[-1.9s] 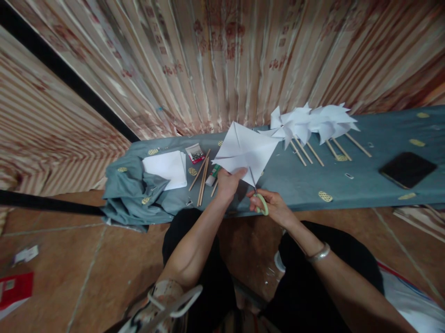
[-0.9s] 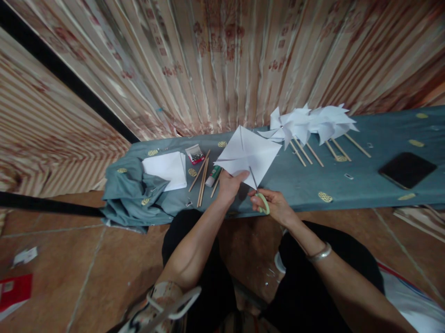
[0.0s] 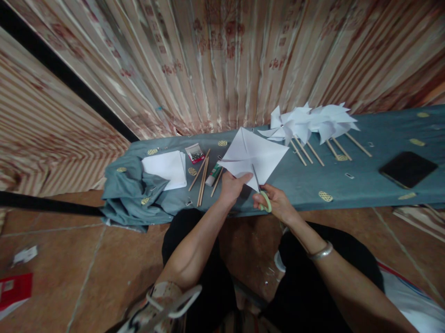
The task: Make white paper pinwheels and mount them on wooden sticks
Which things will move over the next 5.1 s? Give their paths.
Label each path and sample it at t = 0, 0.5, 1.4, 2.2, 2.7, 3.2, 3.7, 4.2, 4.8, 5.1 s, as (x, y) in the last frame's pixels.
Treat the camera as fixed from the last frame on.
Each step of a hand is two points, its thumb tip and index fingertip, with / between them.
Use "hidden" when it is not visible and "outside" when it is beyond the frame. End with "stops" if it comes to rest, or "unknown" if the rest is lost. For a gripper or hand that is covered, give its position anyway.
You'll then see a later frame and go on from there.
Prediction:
white paper square with diagonal slits: (251, 159) (251, 160) (245, 155) (246, 170) (261, 176) (266, 169) (246, 155) (237, 149) (245, 153) (246, 154)
scissors with light green handles: (261, 192) (262, 192) (261, 196) (304, 173) (295, 173) (297, 169) (281, 176) (263, 198) stops
left hand: (252, 174)/(248, 172) (253, 175)/(249, 173) (249, 172)/(244, 167) (246, 182)/(243, 175) (251, 188)/(250, 183) (261, 177)/(258, 172) (249, 174)/(245, 169) (242, 168)/(238, 166) (247, 172)/(243, 168) (248, 172)/(243, 168)
right hand: (250, 198)/(251, 190) (251, 197)/(253, 191) (253, 200)/(252, 196) (288, 176)/(290, 173) (278, 182)/(282, 176) (278, 173)/(283, 168) (273, 176)/(267, 178) (256, 202)/(254, 206) stops

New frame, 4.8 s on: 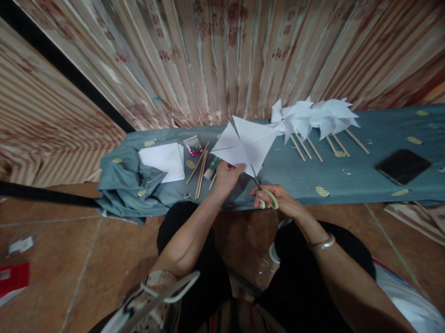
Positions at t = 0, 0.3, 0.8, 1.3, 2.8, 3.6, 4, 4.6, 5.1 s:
white paper square with diagonal slits: (245, 146) (245, 147) (244, 147) (243, 149) (246, 152) (251, 154) stops
left hand: (246, 166)/(241, 161) (246, 166)/(242, 161) (246, 166)/(241, 165) (246, 165)/(241, 160) (249, 170)/(245, 166) (251, 172)/(248, 170) (251, 173)/(248, 172) stops

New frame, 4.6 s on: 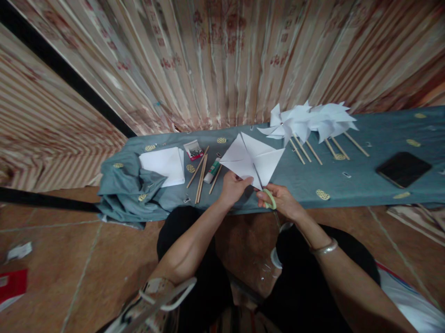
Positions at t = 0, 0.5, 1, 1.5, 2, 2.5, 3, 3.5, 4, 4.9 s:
white paper square with diagonal slits: (251, 159) (251, 160) (251, 159) (249, 159) (246, 168) (250, 169) stops
scissors with light green handles: (264, 191) (264, 191) (264, 190) (264, 195) (297, 190) (288, 168) (284, 163) (280, 161) (279, 170) (279, 168)
left hand: (252, 179)/(249, 177) (252, 179)/(249, 178) (252, 179)/(250, 177) (250, 178)/(246, 175) (255, 183)/(247, 176) (260, 192)/(250, 188) (248, 201)/(242, 195) (205, 176)/(207, 173) (191, 160)/(197, 158) (215, 171)/(215, 164)
right hand: (255, 196)/(256, 196) (254, 196)/(257, 197) (254, 195)/(259, 198) (254, 202)/(257, 201) (290, 196)/(295, 188) (288, 173)/(292, 168) (280, 167)/(286, 165) (279, 166)/(285, 158) (280, 172)/(284, 169) (280, 170)/(281, 167)

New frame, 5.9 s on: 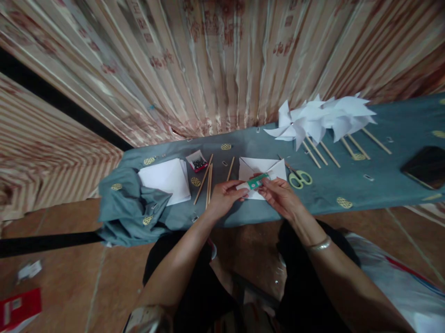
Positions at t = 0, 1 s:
green and white glue stick: (254, 183) (286, 174)
left hand: (252, 190)/(249, 184) (233, 182)/(232, 171)
right hand: (262, 180)/(257, 178) (296, 164)/(288, 168)

